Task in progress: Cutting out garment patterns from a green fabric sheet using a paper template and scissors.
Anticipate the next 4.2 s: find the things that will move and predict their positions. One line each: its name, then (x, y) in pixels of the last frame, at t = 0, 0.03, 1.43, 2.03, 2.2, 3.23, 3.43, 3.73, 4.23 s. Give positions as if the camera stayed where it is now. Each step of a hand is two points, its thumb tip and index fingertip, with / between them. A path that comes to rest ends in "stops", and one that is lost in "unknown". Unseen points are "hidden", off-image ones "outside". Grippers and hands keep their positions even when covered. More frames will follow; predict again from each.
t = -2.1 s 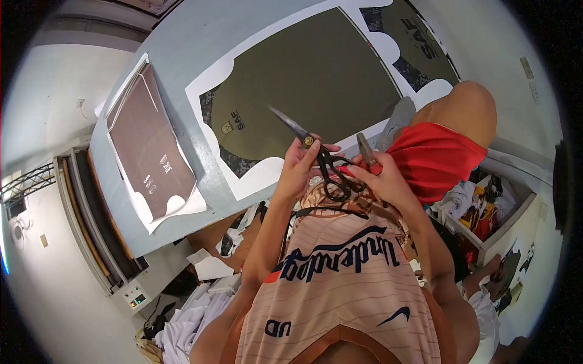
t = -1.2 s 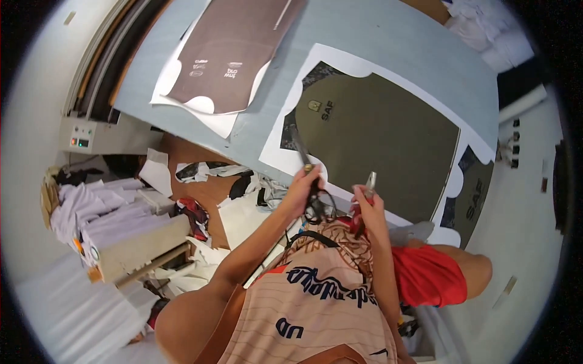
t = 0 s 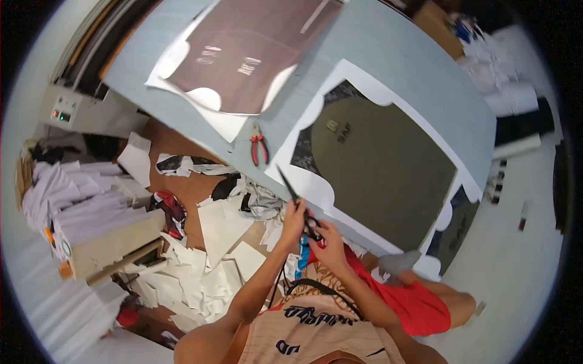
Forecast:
black tailor scissors: (299, 204) (305, 202) (378, 216) (378, 226) (372, 224) (383, 244) (373, 271) (371, 266) (374, 253)
green fabric shirt panel with small logo: (375, 164) (375, 164) (375, 164) (383, 163) (377, 159) (390, 170) (393, 166) (391, 181) (391, 181)
left hand: (301, 201)/(303, 204) (309, 199)/(311, 202) (304, 119)/(293, 103) (346, 149)/(346, 115) (327, 138)/(326, 102) (356, 203)/(377, 170) (356, 198)/(377, 165) (357, 192)/(380, 160) (355, 190)/(377, 156)
right hand: (310, 233)/(314, 222) (315, 235)/(320, 224) (366, 233)/(375, 228) (364, 242)/(374, 237) (360, 241)/(369, 238) (370, 254)/(371, 258) (362, 277)/(357, 284) (364, 279)/(359, 284) (364, 263)/(361, 269)

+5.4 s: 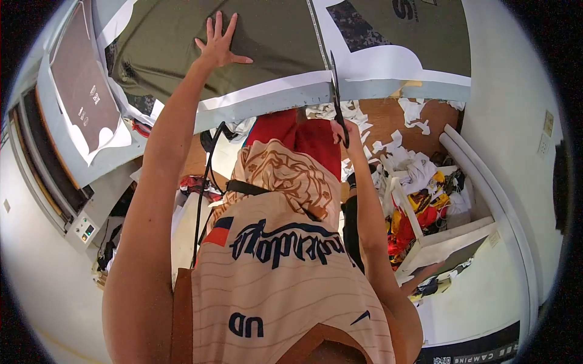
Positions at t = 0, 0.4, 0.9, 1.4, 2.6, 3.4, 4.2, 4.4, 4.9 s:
black tailor scissors: (337, 102) (336, 103) (338, 91) (329, 77) (326, 50) (317, 20) outside outside outside
right hand: (330, 120)/(334, 130) (329, 123)/(334, 133) (332, 110)/(335, 123) (322, 96)/(327, 109) (316, 68)/(327, 85) (309, 35)/(320, 54) (299, 9)/(315, 26) outside/(311, 13) outside

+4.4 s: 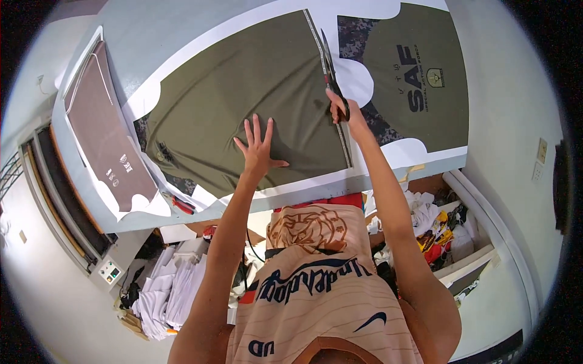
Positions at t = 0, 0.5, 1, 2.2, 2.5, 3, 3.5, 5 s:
black tailor scissors: (332, 77) (331, 63) (326, 49) (324, 35) (302, 37) (332, 30) (327, 55) (294, 54)
red-handled pliers: (181, 204) (181, 204) (181, 204) (181, 204) (181, 204) (181, 204) (173, 200) (410, 83)
right hand: (325, 95)/(337, 113) (326, 74)/(336, 95) (322, 60)/(332, 79) (318, 46)/(330, 65) (299, 46)/(311, 65) (331, 41)/(340, 56) (324, 70)/(333, 77) (293, 78)/(314, 82)

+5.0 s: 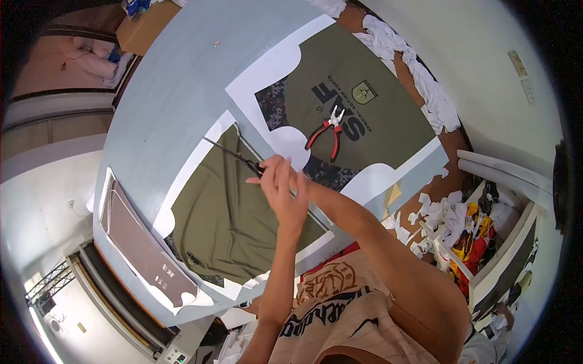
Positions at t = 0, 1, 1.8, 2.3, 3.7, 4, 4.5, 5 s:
black tailor scissors: (242, 159) (268, 256) (228, 285) (233, 291) (194, 302) (214, 299) (201, 305) (177, 321)
brown printed paper shirt template: (146, 248) (154, 272) (156, 268) (158, 270) (151, 272) (157, 273) (157, 273) (156, 267)
white paper strip: hidden hidden hidden hidden (222, 289) (252, 290) hidden hidden
left hand: (299, 173)/(287, 161) (220, 292)/(224, 287) (224, 286)/(227, 285) (224, 290)/(227, 288) (235, 290)/(240, 288) (263, 294)/(268, 290) (220, 306)/(222, 305) (190, 296)/(195, 295)
right hand: (251, 179)/(270, 172) (275, 261)/(287, 260) (235, 288)/(243, 283) (239, 295)/(248, 291) (200, 304)/(201, 296) (221, 300)/(224, 294) (213, 311)/(217, 306) (185, 330)/(191, 329)

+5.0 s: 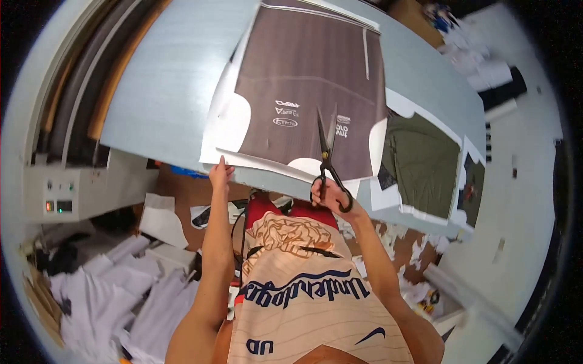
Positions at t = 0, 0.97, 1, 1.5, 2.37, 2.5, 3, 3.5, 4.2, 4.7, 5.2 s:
black tailor scissors: (326, 159) (323, 199) (325, 202) (324, 190) (260, 186) (260, 185) (250, 176) (215, 140) (331, 227) (353, 246) (374, 249)
brown printed paper shirt template: (310, 91) (302, 98) (307, 100) (292, 95) (305, 98) (308, 99) (304, 97) (306, 98) (304, 105) (298, 100) (288, 87)
left hand: (222, 157)/(226, 163) (223, 159)/(224, 161) (225, 159)/(226, 161) (216, 155)/(217, 157) (235, 159)/(237, 165) (238, 161)/(239, 167) (233, 164)/(234, 169) (243, 185)/(243, 190) (251, 177)/(251, 189) (250, 160)/(252, 166) (238, 154)/(232, 157)
right hand: (324, 183)/(321, 192) (317, 217)/(311, 221) (323, 218)/(312, 222) (318, 207)/(310, 207) (266, 201)/(276, 212) (265, 198)/(275, 207) (255, 187)/(268, 194) (213, 154)/(228, 162) (318, 234)/(316, 243) (341, 250)/(338, 259) (361, 256)/(361, 260)

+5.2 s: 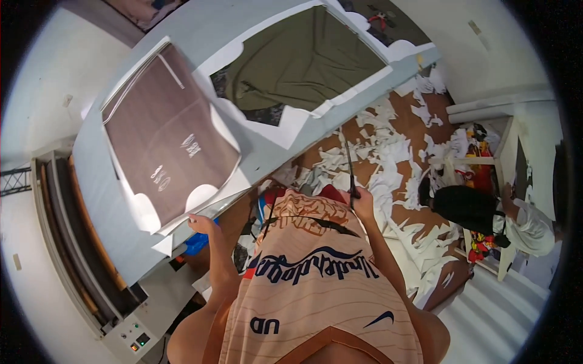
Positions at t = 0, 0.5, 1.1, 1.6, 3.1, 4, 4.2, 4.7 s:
black tailor scissors: (351, 171) (380, 152) (429, 134) (401, 80) (413, 71) (415, 96) (409, 105) (408, 100)
green fabric shirt panel with small logo: (299, 66) (299, 66) (314, 53) (315, 51) (308, 41) (416, 8) hidden hidden
left hand: (187, 213)/(191, 216) (288, 154)/(278, 142) (295, 105)/(266, 109) (279, 116)/(270, 114) (251, 81)/(221, 88) (407, 29)/(400, 28) (500, 111)/(514, 101) (370, 57)/(358, 49)
right hand: (343, 189)/(349, 191) (371, 165)/(372, 174) (422, 137)/(422, 148) (401, 91)/(405, 101) (416, 85)/(418, 81) (413, 113)/(416, 114) (407, 112)/(410, 113) (410, 113)/(410, 111)

